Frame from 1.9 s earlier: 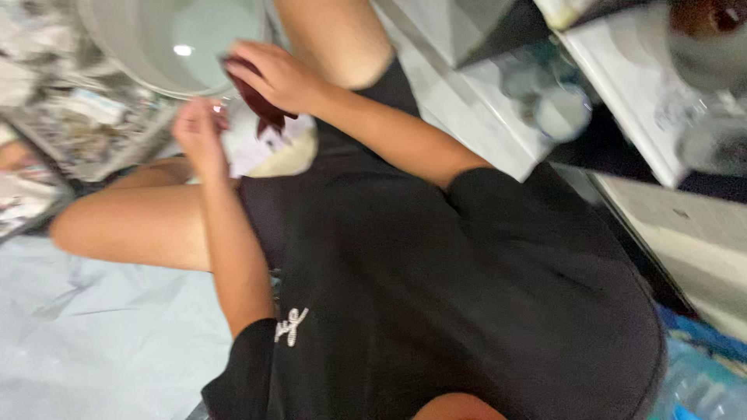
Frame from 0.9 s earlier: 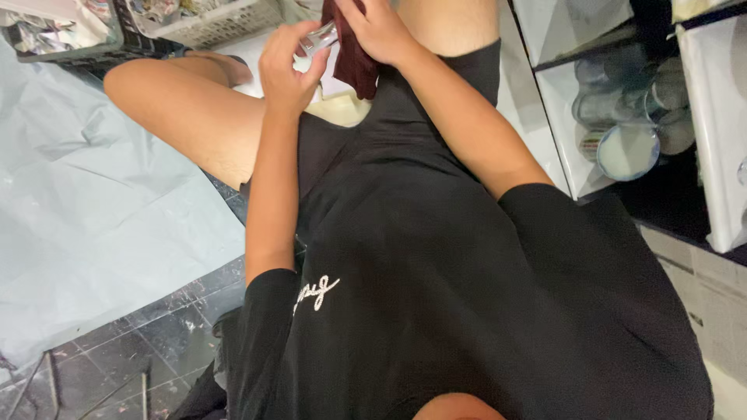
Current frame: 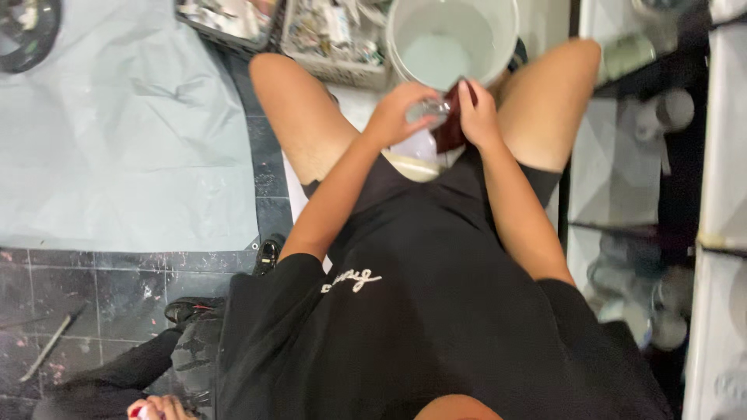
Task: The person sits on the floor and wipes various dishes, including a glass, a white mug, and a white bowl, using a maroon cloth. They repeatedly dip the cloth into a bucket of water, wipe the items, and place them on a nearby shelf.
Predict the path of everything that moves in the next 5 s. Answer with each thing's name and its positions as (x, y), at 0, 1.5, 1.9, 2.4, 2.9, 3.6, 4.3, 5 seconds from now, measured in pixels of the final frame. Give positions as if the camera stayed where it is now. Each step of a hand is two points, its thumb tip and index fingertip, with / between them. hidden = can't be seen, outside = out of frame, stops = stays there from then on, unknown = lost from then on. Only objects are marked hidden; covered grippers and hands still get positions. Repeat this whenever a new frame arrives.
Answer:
maroon cloth: (452, 120) (450, 123) (446, 116) (450, 100) (434, 133) (437, 106) (450, 107) (540, 169)
small clear glass: (430, 111) (430, 106) (428, 109) (425, 104) (415, 102) (411, 108) (426, 106) hidden
left hand: (430, 119)/(432, 97) (430, 122)/(428, 98) (422, 109)/(423, 100) (415, 105)/(416, 101) (421, 114)/(422, 89) (425, 111)/(412, 111) (429, 114)/(423, 103) unknown
right hand: (461, 85)/(456, 88) (458, 83)/(456, 85) (459, 86)/(453, 90) (459, 89)/(457, 85) (439, 107)/(430, 113) (424, 124)/(431, 96) (468, 88)/(458, 85) (598, 162)/(572, 141)

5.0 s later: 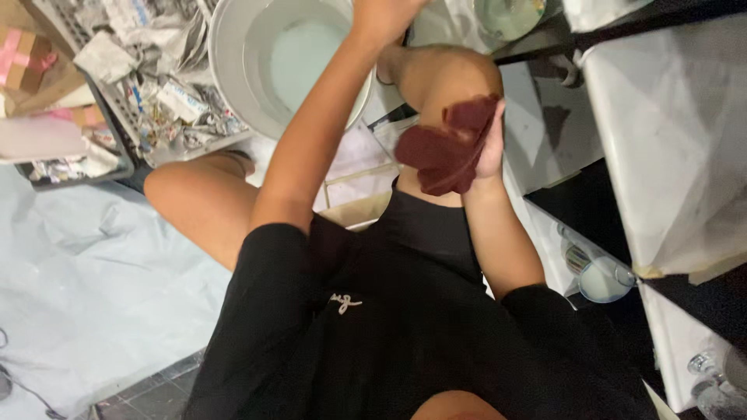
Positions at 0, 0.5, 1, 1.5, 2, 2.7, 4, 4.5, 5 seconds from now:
maroon cloth: (449, 146) (439, 136) (462, 122) (518, 90) (526, 72) (415, 187) (344, 139) (245, 128) (264, 121)
white mug with yellow mark: hidden hidden hidden hidden (589, 5) (360, 127) (294, 65) (264, 116) (260, 108)
right hand: (505, 108)/(467, 101) (491, 106)/(450, 99) (525, 96)/(498, 73) (569, 64)/(552, 53) (573, 36)/(551, 33) (414, 150)/(400, 138) (338, 114)/(326, 106) (286, 148)/(248, 93) (275, 138)/(258, 115)

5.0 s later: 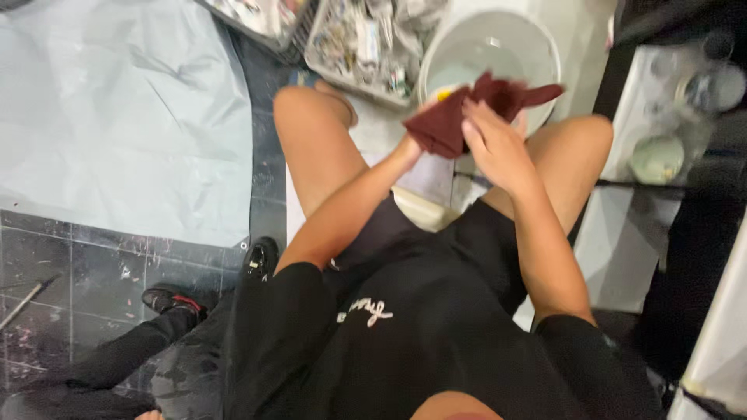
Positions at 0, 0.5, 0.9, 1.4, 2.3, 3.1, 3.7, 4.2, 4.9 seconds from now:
maroon cloth: (467, 111) (454, 130) (458, 148) (479, 121) (511, 105) (474, 122) (469, 134) (480, 139) (463, 128)
white mug with yellow mark: (444, 98) (460, 106) (458, 125) (467, 114) (486, 102) (471, 108) (471, 116) (471, 132) (461, 114)
left hand: (452, 91)/(483, 90) (459, 97)/(482, 103) (459, 111)/(480, 117) (458, 107)/(468, 102) (462, 100)/(471, 84) (452, 93)/(475, 100) (459, 113)/(469, 99) (468, 147)/(479, 91) (446, 98)/(470, 91)
right hand: (464, 128)/(464, 104) (446, 161)/(452, 138) (458, 168)/(455, 153) (469, 139)/(464, 132) (501, 107)/(503, 90) (457, 140)/(461, 124) (467, 139)/(456, 136) (500, 116)/(475, 116) (437, 149)/(445, 120)

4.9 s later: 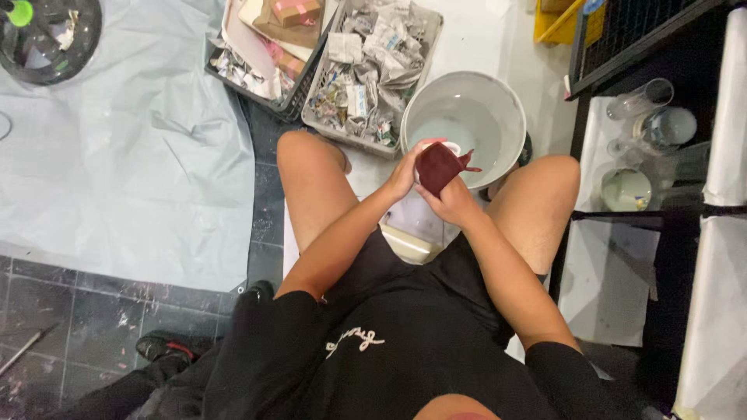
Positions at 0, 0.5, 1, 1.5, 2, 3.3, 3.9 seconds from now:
maroon cloth: (439, 168) (464, 153) (490, 149) (486, 157) (457, 141) (428, 172) (425, 167)
white mug with yellow mark: (437, 156) (411, 128) (423, 141) (423, 144) (414, 137) hidden hidden
left hand: (422, 143)/(443, 136) (387, 132)/(411, 130) (417, 163)/(413, 129) (415, 159)/(413, 132) (424, 156)/(426, 143) (436, 156)/(450, 147) (446, 166)/(451, 146)
right hand: (418, 187)/(423, 162) (490, 156)/(479, 139) (502, 153)/(504, 136) (484, 165)/(494, 153) (436, 203)/(438, 162) (427, 192)/(446, 144) (435, 173)/(448, 139)

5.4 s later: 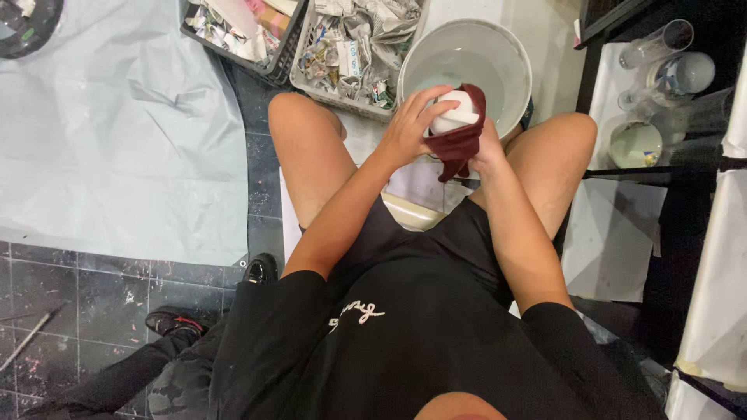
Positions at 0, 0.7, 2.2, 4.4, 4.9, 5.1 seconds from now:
maroon cloth: (460, 138) (450, 121) (437, 127) (463, 157) (471, 112) (475, 120)
white mug with yellow mark: (453, 113) (439, 93) hidden (440, 139) (449, 111) (459, 114)
left hand: (455, 143)/(455, 99) (448, 131)/(432, 82) (439, 151)/(427, 101) (437, 149)/(418, 142) (433, 141)/(441, 131) (441, 143)/(450, 136)
right hand: (462, 111)/(453, 104) (454, 116)/(447, 116) (467, 116)/(453, 102) (499, 129)/(486, 119) (448, 131)/(455, 118) (457, 135)/(460, 128)

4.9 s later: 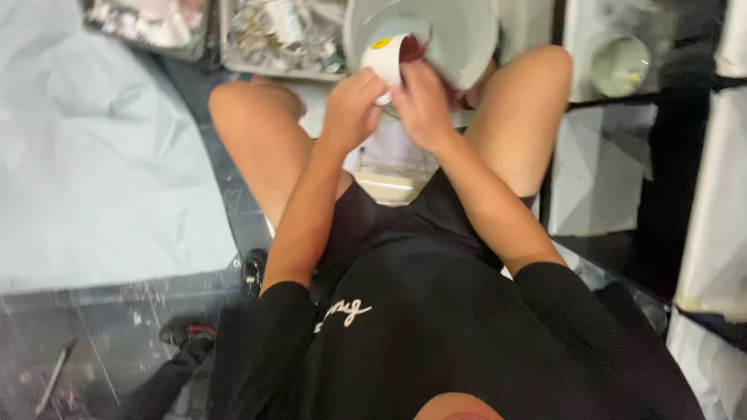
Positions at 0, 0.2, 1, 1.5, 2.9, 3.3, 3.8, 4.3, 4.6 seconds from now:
maroon cloth: (416, 52) (421, 62) (516, 144) (503, 144) (541, 313) (538, 333) (532, 307) (520, 272) (483, 211)
white mug with yellow mark: (386, 61) (399, 61) (609, 49) (581, 72) hidden hidden hidden hidden hidden
clear glass: hidden hidden hidden hidden hidden hidden outside (630, 168) hidden
left hand: (379, 101)/(382, 88) (389, 100)/(394, 90) (596, 38)/(578, 37) (584, 70)/(570, 65) (658, 313)/(677, 310) (746, 354)/outside outside (635, 158)/(676, 119) outside/(378, 9)
right hand: (395, 82)/(400, 65) (404, 85)/(407, 75) (558, 144)/(531, 116) (549, 141)/(521, 115) (570, 334)/(547, 310) (574, 356)/(542, 327) (572, 317)/(552, 301) (565, 276)/(527, 267) (524, 192)/(492, 204)

